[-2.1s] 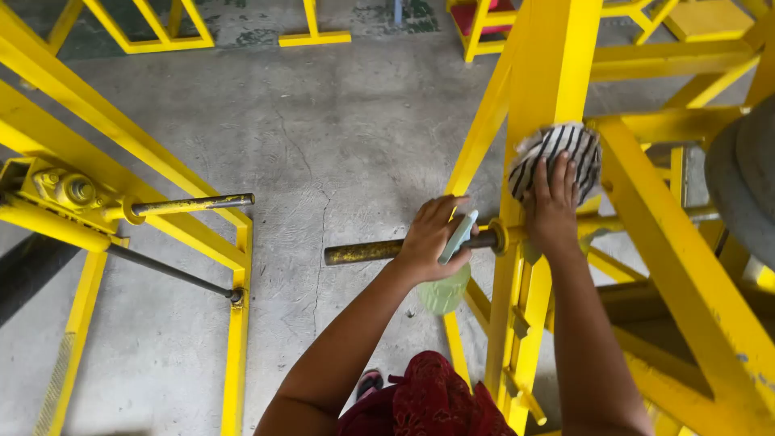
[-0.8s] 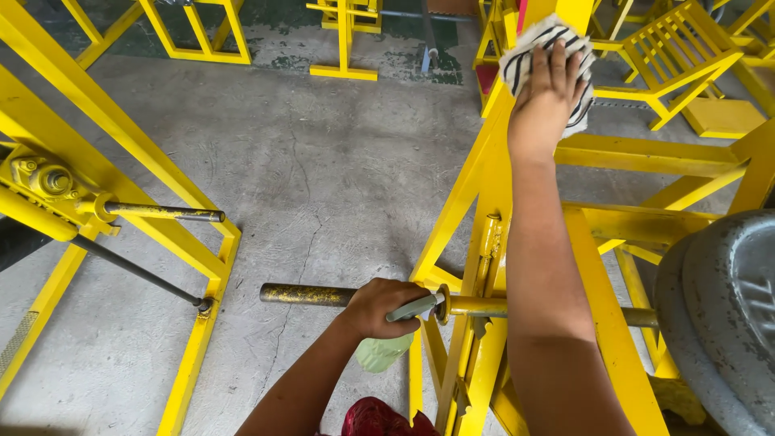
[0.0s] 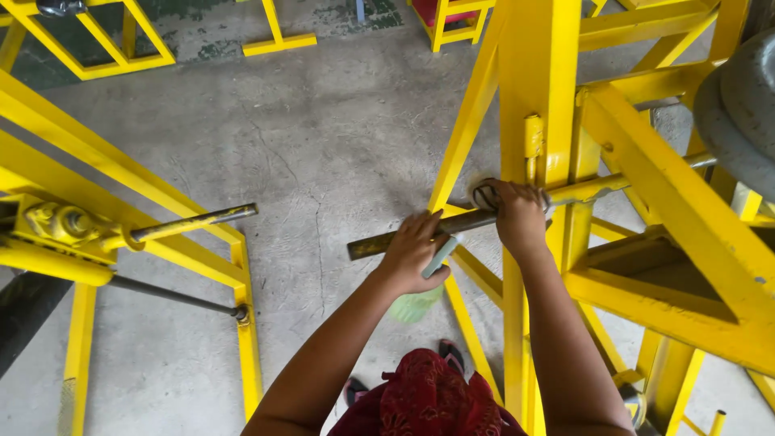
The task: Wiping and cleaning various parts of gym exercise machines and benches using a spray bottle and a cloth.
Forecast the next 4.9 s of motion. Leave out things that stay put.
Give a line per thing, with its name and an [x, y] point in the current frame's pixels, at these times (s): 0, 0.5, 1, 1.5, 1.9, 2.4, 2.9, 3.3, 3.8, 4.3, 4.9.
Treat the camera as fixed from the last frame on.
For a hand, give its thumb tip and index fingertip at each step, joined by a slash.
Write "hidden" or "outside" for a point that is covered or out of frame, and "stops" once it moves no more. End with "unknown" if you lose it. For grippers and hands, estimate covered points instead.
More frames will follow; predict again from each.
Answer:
green spray bottle: [421, 287] [362, 306] [335, 303] [267, 255] [266, 230] [245, 157] [216, 144] [186, 154] [202, 153] [245, 115] [273, 63]
striped cleaning cloth: [494, 195] [401, 228] [419, 222] [303, 209] [301, 189] [273, 123] [219, 116] [184, 125] [191, 128] [250, 101] [298, 46]
left hand: [447, 270]/[443, 235] [382, 290]/[375, 258] [355, 293]/[368, 262] [278, 240]/[277, 207] [283, 210]/[288, 192] [262, 144]/[267, 131] [225, 146]/[224, 127] [195, 153]/[188, 138] [211, 149]/[193, 135] [250, 118]/[237, 102] [283, 59]/[282, 46]
right hand: [503, 199]/[490, 181] [398, 237]/[384, 224] [404, 224]/[395, 209] [308, 197]/[299, 196] [306, 181]/[296, 173] [278, 110]/[270, 111] [223, 107]/[216, 110] [179, 116]/[178, 122] [181, 127]/[180, 134] [238, 93]/[247, 109] [303, 23]/[294, 41]

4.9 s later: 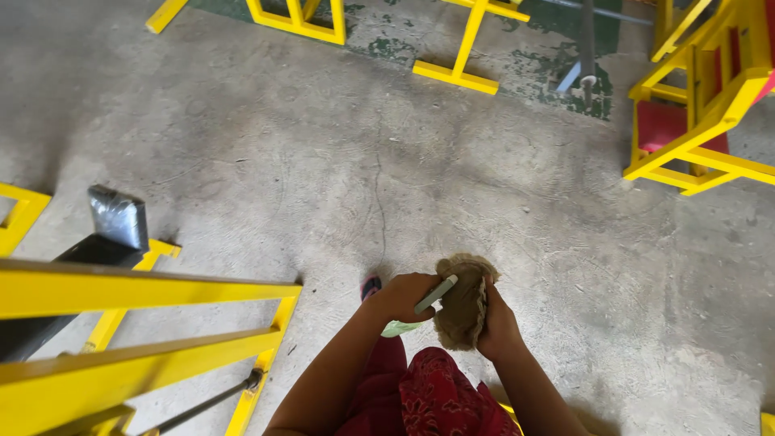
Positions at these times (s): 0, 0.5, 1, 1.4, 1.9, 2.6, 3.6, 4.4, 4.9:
green spray bottle: [418, 310] [440, 205] [454, 152] [505, 91] [581, 21] outside outside outside outside
striped cleaning cloth: [464, 300] [488, 183] [495, 140] [544, 72] [623, 10] outside outside outside outside
left hand: [434, 314]/[442, 289] [451, 208]/[462, 199] [464, 155]/[472, 151] [515, 95]/[524, 87] [597, 22]/[601, 10] outside outside outside outside
right hand: [490, 279]/[463, 279] [509, 167]/[490, 171] [517, 125]/[499, 129] [562, 62]/[545, 66] [633, 2]/[619, 4] outside outside outside outside

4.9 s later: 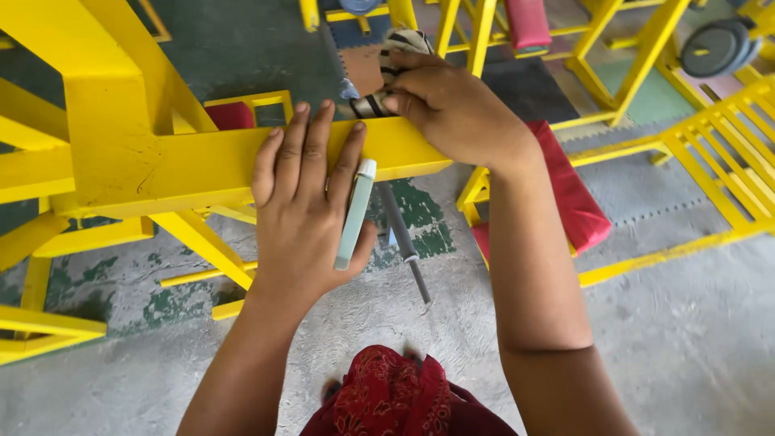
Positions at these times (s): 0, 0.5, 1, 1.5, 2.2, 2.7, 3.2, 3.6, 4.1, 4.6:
green spray bottle: [355, 218] [345, 233] [353, 222] [351, 225] [360, 228] [367, 210] [313, 285] [189, 314] [199, 304] [357, 349]
striped cleaning cloth: [397, 67] [411, 109] [377, 112] [408, 107] [418, 102] [370, 98] [363, 135] [153, 170] [232, 152] [370, 282]
left hand: [364, 214]/[357, 128] [355, 218]/[341, 144] [361, 219]/[348, 142] [362, 224]/[354, 137] [372, 218]/[367, 131] [375, 209]/[363, 127] [326, 266]/[321, 175] [200, 297]/[130, 201] [207, 286]/[138, 203] [365, 323]/[349, 292]
right hand: [390, 105]/[383, 88] [407, 137]/[421, 118] [393, 136]/[391, 103] [418, 143]/[421, 110] [440, 115]/[442, 97] [388, 106]/[393, 87] [379, 160]/[373, 128] [179, 182]/[148, 151] [255, 185]/[232, 164] [374, 255]/[359, 253]

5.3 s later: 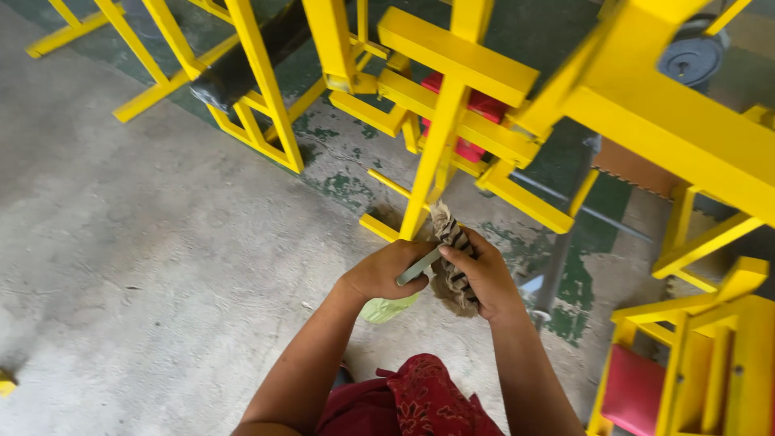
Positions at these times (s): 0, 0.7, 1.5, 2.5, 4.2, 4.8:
green spray bottle: [397, 291] [326, 212] [359, 163] [341, 120] [342, 189] [338, 184]
striped cleaning cloth: [453, 260] [443, 138] [405, 23] outside [404, 195] [423, 173]
left hand: [424, 283]/[437, 262] [338, 212]/[350, 194] [370, 159]/[379, 135] [356, 117]/[373, 100] [356, 183]/[363, 166] [346, 182]/[356, 166]
right hand: [445, 249]/[445, 230] [457, 139]/[453, 138] [388, 48]/[389, 23] outside [416, 182]/[409, 182] [438, 164]/[433, 156]

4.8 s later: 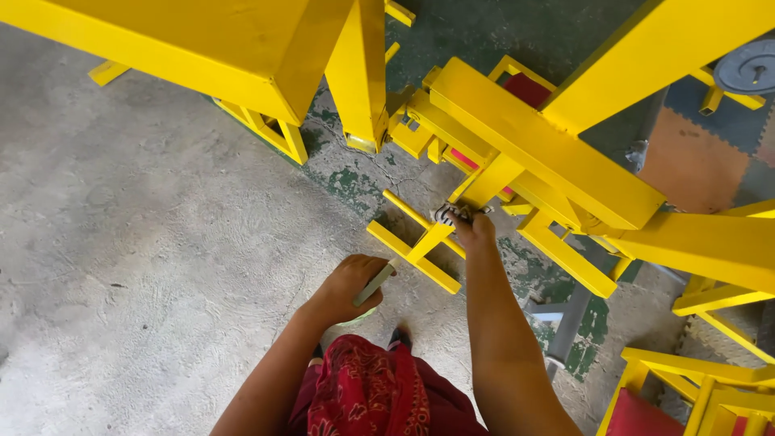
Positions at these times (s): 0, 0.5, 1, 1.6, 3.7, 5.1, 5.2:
green spray bottle: [366, 298] [396, 279] [384, 283] [360, 303] [31, 145] [1, 166] outside
striped cleaning cloth: [454, 214] [504, 159] [491, 158] [406, 239] hidden outside outside
left hand: [377, 295]/[390, 273] [405, 282]/[421, 259] [391, 288]/[408, 268] [377, 291]/[384, 263] [49, 135]/[48, 70] [11, 146]/[12, 74] outside
right hand: [473, 207]/[468, 195] [555, 164]/[555, 148] [496, 189]/[499, 157] [427, 238]/[420, 237] outside [204, 94]/[140, 23] [186, 91]/[122, 8]

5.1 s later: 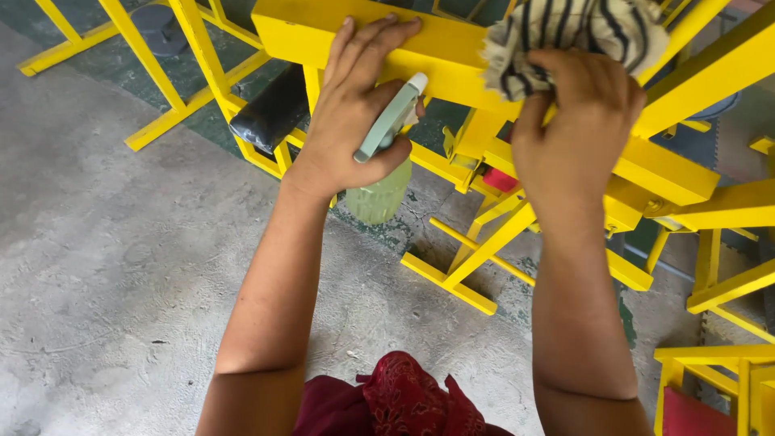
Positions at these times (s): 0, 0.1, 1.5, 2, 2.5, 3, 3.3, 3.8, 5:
green spray bottle: [381, 163] [344, 160] [232, 73] [236, 66] [224, 57] [257, 97] [272, 110] [285, 104] [242, 157]
striped cleaning cloth: [572, 44] [565, 40] outside outside outside [416, 163] [470, 60] [432, 161] [288, 158]
left hand: [400, 148]/[413, 104] [356, 149]/[369, 114] [243, 76]/[263, 56] [245, 67]/[269, 52] [225, 61]/[258, 52] [267, 101]/[294, 86] [285, 110]/[310, 92] [300, 103]/[316, 80] [257, 160]/[276, 143]
right hand: [554, 104]/[533, 68] [543, 103]/[525, 62] outside outside [369, 38]/outside [410, 168]/[428, 161] [448, 125]/[457, 111] [419, 175]/[426, 152] [299, 158]/[299, 148]

